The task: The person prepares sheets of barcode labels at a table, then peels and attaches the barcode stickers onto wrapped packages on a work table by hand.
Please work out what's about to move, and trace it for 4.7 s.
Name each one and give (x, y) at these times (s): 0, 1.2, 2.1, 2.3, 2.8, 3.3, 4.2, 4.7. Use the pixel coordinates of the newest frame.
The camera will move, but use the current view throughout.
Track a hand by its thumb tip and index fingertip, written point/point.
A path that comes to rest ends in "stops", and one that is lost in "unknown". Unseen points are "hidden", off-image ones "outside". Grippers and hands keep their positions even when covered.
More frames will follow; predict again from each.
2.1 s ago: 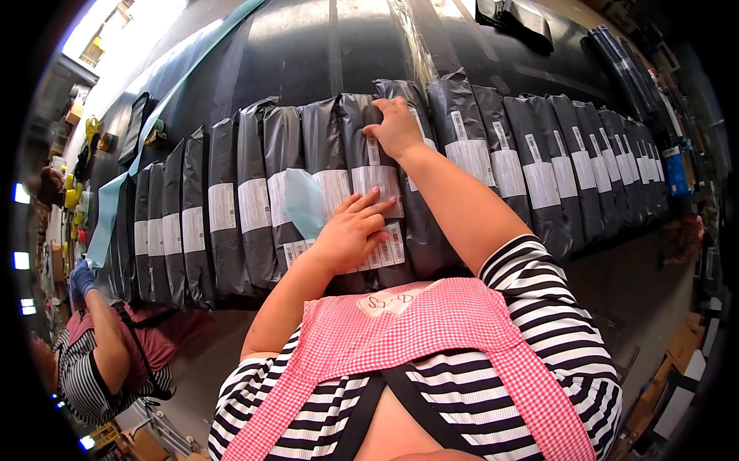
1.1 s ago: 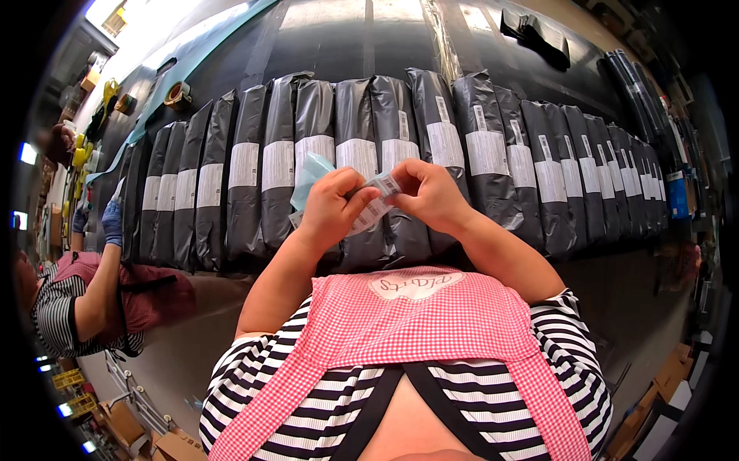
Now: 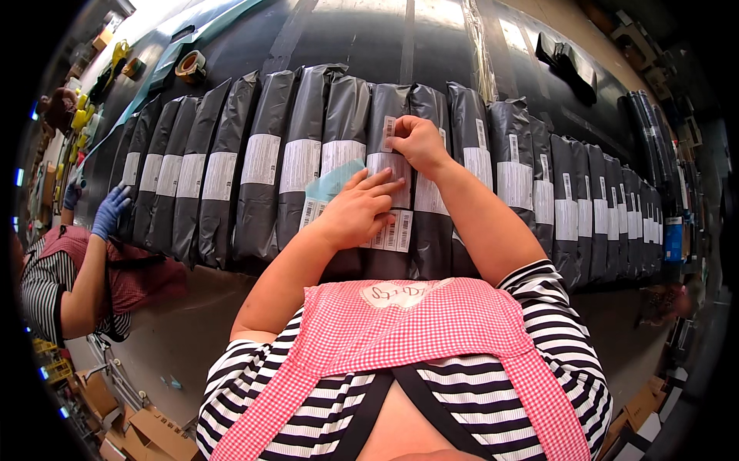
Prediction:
barcode label strip with blue backing: (352, 213) (351, 210) (373, 208) (364, 204) (328, 205) (315, 223) (333, 212) (334, 208)
small barcode sticker: hidden hidden hidden (385, 199) (354, 196) (357, 121) stops
left hand: (389, 220)/(379, 213) (389, 220)/(376, 214) (376, 210)/(359, 212) (370, 210)/(350, 213) (317, 212)/(307, 211) (306, 237)/(297, 230) (327, 233)/(316, 225) (323, 229)/(313, 224)
right hand: (387, 140)/(388, 136) (383, 142)/(389, 112) (389, 172)/(393, 158) (384, 217)/(389, 197) (360, 197)/(361, 191) (356, 127)/(355, 119) (349, 139)/(356, 116) (360, 101)/(372, 81)

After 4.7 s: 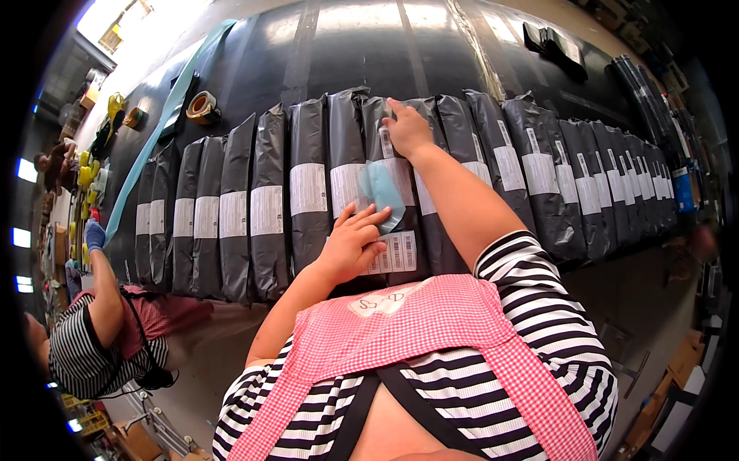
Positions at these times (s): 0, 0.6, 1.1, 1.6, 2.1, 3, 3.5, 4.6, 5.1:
barcode label strip with blue backing: (387, 225) (341, 217) (327, 222) (325, 218) (318, 222) (307, 205) (307, 201) (302, 200) (303, 208)
small barcode sticker: hidden (365, 209) (347, 212) (343, 213) (367, 175) (352, 153) (345, 144) (337, 150) (337, 150)
left hand: (380, 246)/(368, 243) (340, 229)/(324, 232) (331, 225)/(324, 221) (327, 225)/(322, 218) (313, 220)/(295, 230) (353, 231)/(353, 220) (348, 231)/(350, 225) (319, 196)/(307, 197) (301, 216)/(293, 213)
right hand: (385, 121)/(392, 100) (367, 225)/(368, 212) (351, 227)/(345, 214) (346, 224)/(344, 220) (362, 177)/(363, 176) (343, 146)/(343, 141) (344, 152)/(347, 147) (330, 203)/(334, 193) (328, 206)/(327, 195)

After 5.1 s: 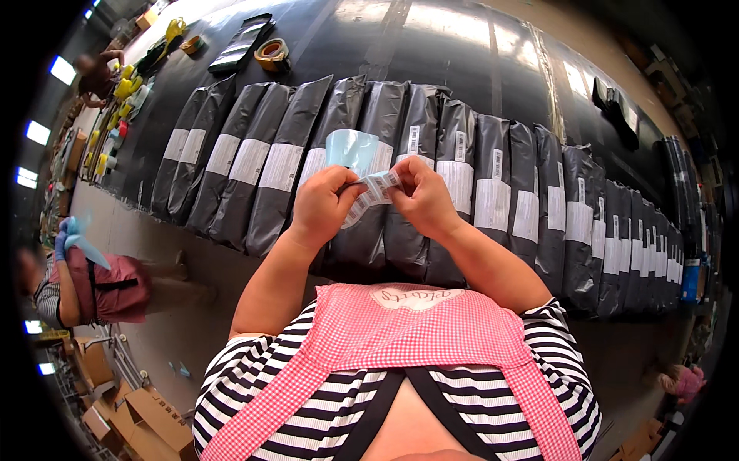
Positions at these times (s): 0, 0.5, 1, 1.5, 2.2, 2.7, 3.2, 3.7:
barcode label strip with blue backing: (365, 182) (246, 157) (250, 148) (259, 151) (271, 156) (299, 165) (281, 162) (284, 165)
small barcode sticker: (394, 180) (387, 126) (386, 126) (380, 135) (364, 120) stops
left hand: (362, 189)/(354, 183) (231, 165)/(217, 175) (258, 155)/(250, 158) (261, 157)/(253, 159) (276, 159)/(266, 162) (287, 178)/(280, 171) (270, 173)/(267, 164) (281, 175)/(269, 171)
right hand: (390, 188)/(392, 177) (384, 132)/(385, 128) (382, 131)/(386, 126) (377, 143)/(389, 112) (327, 156)/(334, 139) (318, 177)/(322, 162) (293, 185)/(298, 176) (297, 180)/(299, 176)

